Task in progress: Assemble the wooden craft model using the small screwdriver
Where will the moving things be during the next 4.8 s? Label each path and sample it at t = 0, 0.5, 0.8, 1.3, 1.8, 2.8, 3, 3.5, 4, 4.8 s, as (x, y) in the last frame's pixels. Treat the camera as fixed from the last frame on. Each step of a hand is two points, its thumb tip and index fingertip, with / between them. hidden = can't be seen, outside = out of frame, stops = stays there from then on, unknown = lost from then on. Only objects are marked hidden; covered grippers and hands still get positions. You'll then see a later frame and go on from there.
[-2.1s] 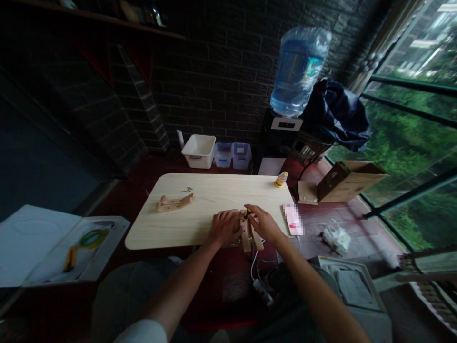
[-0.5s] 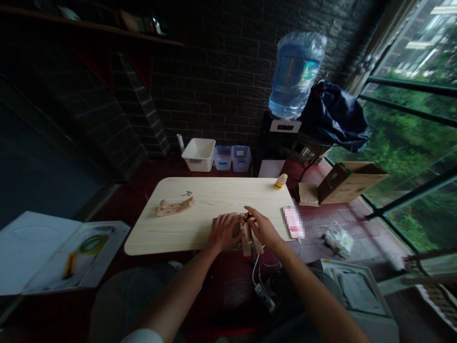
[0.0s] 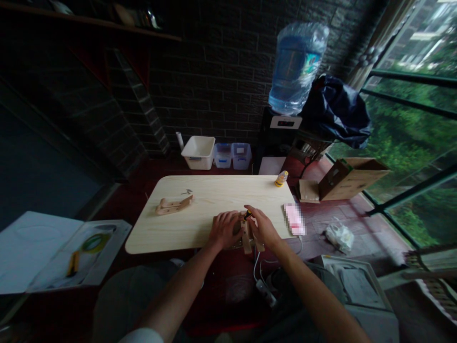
right hand: (249, 220)/(244, 207) (250, 221)/(244, 208) (251, 220)/(246, 207) (249, 220)/(240, 212) (249, 219)/(244, 214) (246, 221)/(245, 216) stops

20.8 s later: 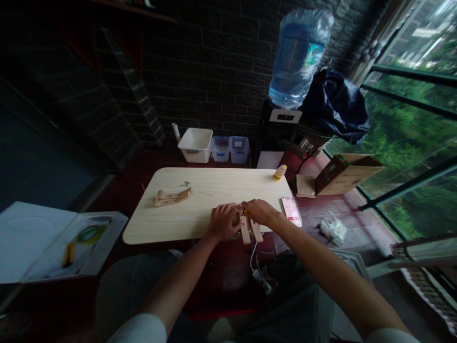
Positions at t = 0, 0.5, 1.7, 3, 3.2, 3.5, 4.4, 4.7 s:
small yellow and black screwdriver: (245, 210) (244, 209) (245, 208) (268, 209) (264, 203) (268, 210) (262, 235) (264, 240)
left hand: (240, 221)/(241, 212) (240, 221)/(241, 212) (240, 221)/(241, 212) (243, 220)/(244, 213) (244, 219)/(244, 212) (244, 216)/(243, 210) (240, 217)/(240, 215) (254, 234)/(254, 232)
right hand: (246, 214)/(244, 209) (246, 213)/(244, 208) (246, 213)/(244, 208) (270, 214)/(271, 210) (265, 211)/(263, 203) (270, 216)/(267, 210) (265, 244)/(262, 235) (266, 247)/(262, 238)

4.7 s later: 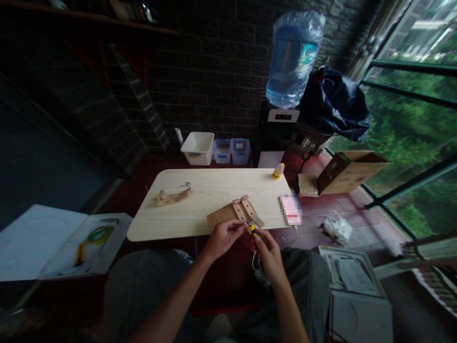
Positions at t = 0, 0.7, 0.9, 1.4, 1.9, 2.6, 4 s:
small yellow and black screwdriver: (255, 232) (263, 244) (265, 247) (267, 245) (260, 244) (277, 216) (265, 206)
wooden model board with two curved arms: (234, 216) (234, 216) (234, 216) (234, 216) (234, 216) (233, 221) (237, 207)
left hand: (245, 227)/(246, 226) (246, 235)/(249, 235) (246, 239)/(249, 239) (249, 238)/(252, 232) (250, 229)/(250, 227) (223, 222)/(225, 211) (235, 213)/(222, 203)
right hand: (256, 239)/(254, 231) (264, 249)/(262, 240) (265, 253)/(263, 243) (267, 253)/(266, 242) (258, 251)/(255, 242) (276, 225)/(276, 220) (267, 211)/(267, 213)

